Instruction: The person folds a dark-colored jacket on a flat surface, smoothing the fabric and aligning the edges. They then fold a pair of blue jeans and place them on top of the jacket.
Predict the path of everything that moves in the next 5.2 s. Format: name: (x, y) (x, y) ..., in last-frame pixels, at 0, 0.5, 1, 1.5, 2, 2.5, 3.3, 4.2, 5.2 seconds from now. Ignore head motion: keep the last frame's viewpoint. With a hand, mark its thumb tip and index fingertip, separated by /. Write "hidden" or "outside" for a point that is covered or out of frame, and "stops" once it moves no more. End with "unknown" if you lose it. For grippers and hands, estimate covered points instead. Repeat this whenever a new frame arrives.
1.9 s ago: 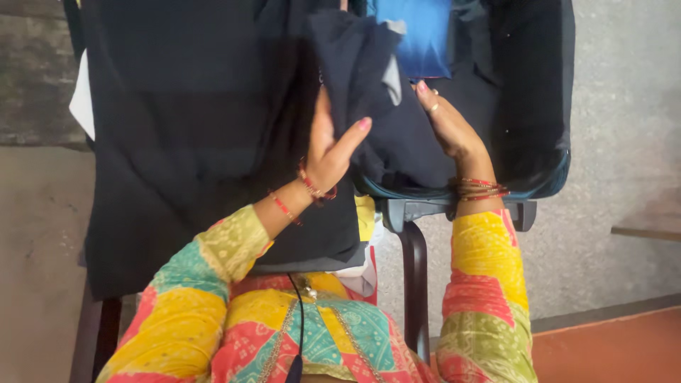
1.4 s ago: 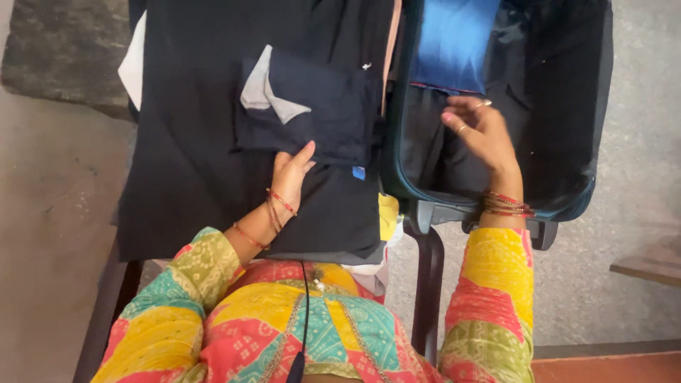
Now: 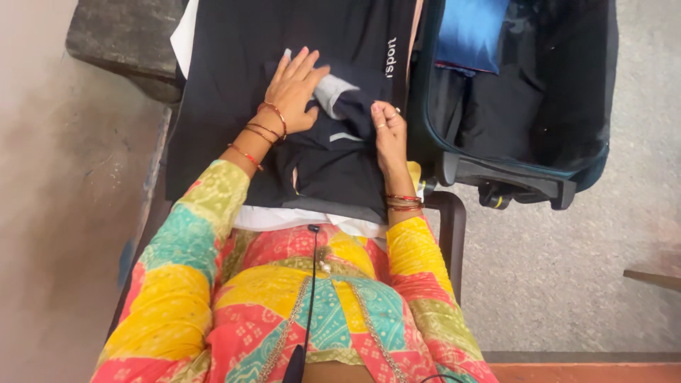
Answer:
navy top with grey sleeves: (325, 104) (335, 95) (338, 96) (315, 110) (316, 118) (319, 112) (311, 93) (315, 104) (307, 35)
left hand: (311, 106)/(325, 70) (310, 72)/(311, 56) (282, 79)/(290, 69) (278, 91)/(289, 88) (272, 94)/(274, 85) (209, 27)/(206, 15) (286, 109)/(274, 97) (307, 73)/(283, 54) (304, 77)/(275, 53)
right hand: (374, 107)/(368, 108) (344, 131)/(363, 112) (431, 60)/(421, 35) (329, 111)/(341, 94) (360, 104)/(363, 98) (404, 68)/(390, 62) (335, 111)/(370, 70) (346, 75)/(388, 17) (319, 70)/(342, 30)

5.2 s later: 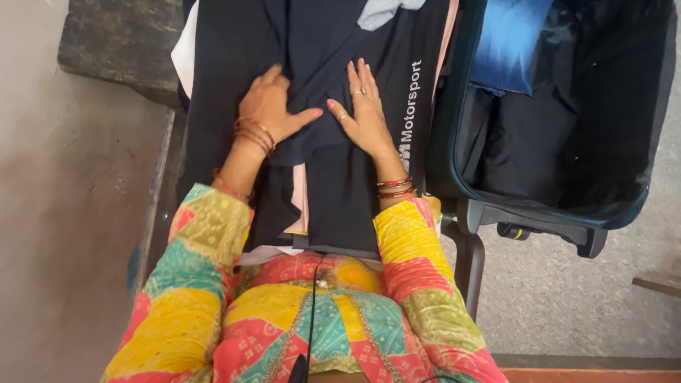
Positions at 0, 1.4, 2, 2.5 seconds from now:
navy top with grey sleeves: (317, 69) (335, 75) (322, 100) (311, 99)
left hand: (314, 112)/(283, 86) (337, 129)/(327, 155) (201, 80)/(237, 79) (254, 92)/(195, 62)
right hand: (329, 104)/(353, 63) (386, 117)/(381, 97) (423, 105)/(414, 101) (372, 148)/(380, 147)

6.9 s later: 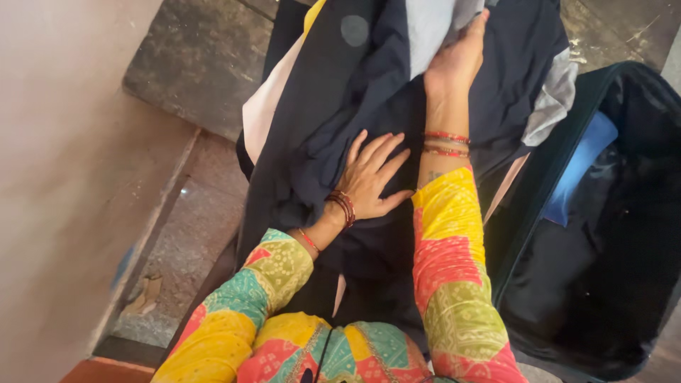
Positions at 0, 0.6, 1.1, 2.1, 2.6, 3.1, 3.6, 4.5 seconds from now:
navy top with grey sleeves: (410, 122) (409, 127) (396, 118) (416, 147) (413, 157) (401, 158) (396, 154) (389, 157)
left hand: (407, 192)/(405, 149) (379, 150)/(351, 113) (387, 150)/(338, 111) (388, 160)/(350, 119) (385, 158)/(350, 119) (383, 162)/(362, 125) (385, 162)/(365, 126) (384, 166)/(367, 131)
right hand: (486, 14)/(466, 1) outside unknown

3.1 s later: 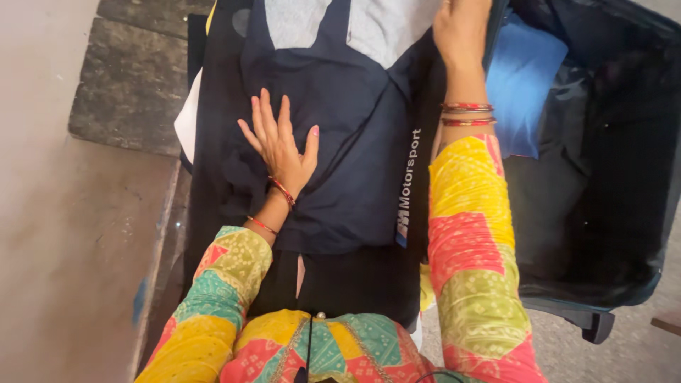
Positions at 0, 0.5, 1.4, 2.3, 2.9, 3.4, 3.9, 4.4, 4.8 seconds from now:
navy top with grey sleeves: (335, 122) (331, 120) (329, 127) (309, 165) (302, 207) (303, 208) (308, 208) (313, 196) (309, 202)
left hand: (316, 128)/(284, 96) (317, 128)/(288, 97) (319, 132)/(293, 103) (234, 203)/(175, 174) (199, 197)/(193, 196) (224, 246)/(218, 226) (262, 263)/(246, 242) (251, 239)/(237, 222) (245, 265)/(255, 244)
right hand: outside (450, 25)/(454, 12) (372, 78)/(388, 49) (357, 241)/(387, 219) (419, 255)/(435, 246) (396, 285)/(408, 277) (357, 292)/(368, 280) (373, 280)/(385, 275) (379, 281)/(387, 270)

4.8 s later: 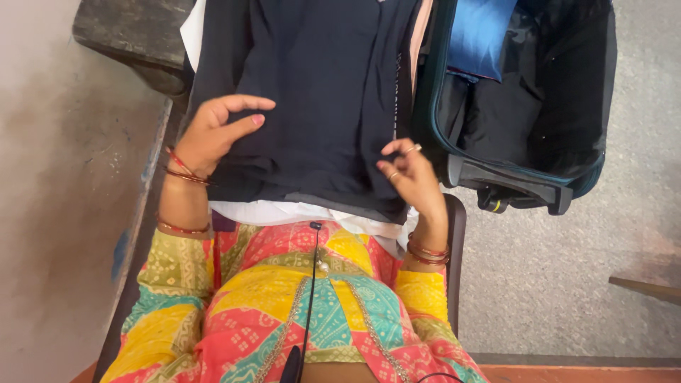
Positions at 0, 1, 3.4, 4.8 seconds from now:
navy top with grey sleeves: (317, 85) (315, 81) (338, 31) hidden
left hand: (259, 124)/(267, 108) (283, 121)/(274, 111) unknown
right hand: (382, 167)/(389, 157) (371, 171)/(369, 161) (332, 24)/outside unknown

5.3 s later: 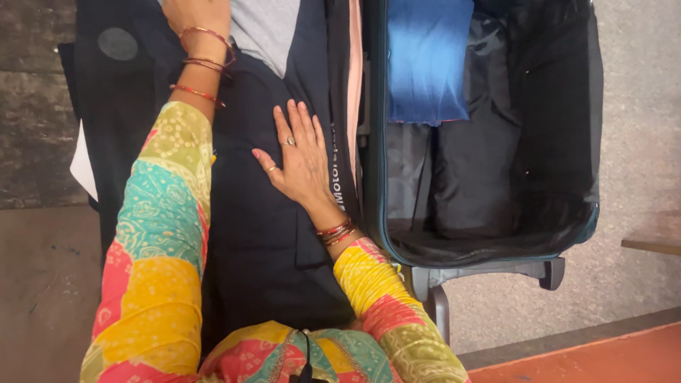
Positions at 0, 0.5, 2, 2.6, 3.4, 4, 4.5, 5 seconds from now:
navy top with grey sleeves: (255, 154) (252, 161) (248, 227) (254, 223) (250, 237) (247, 244) (245, 238) (245, 238)
right hand: (256, 151)/(279, 106) (254, 155)/(281, 109) (312, 304)/(317, 272) (341, 287)/(353, 272) (341, 333)/(336, 306) (329, 316)/(334, 306) (320, 352)/(320, 328) (287, 274)/(289, 232)

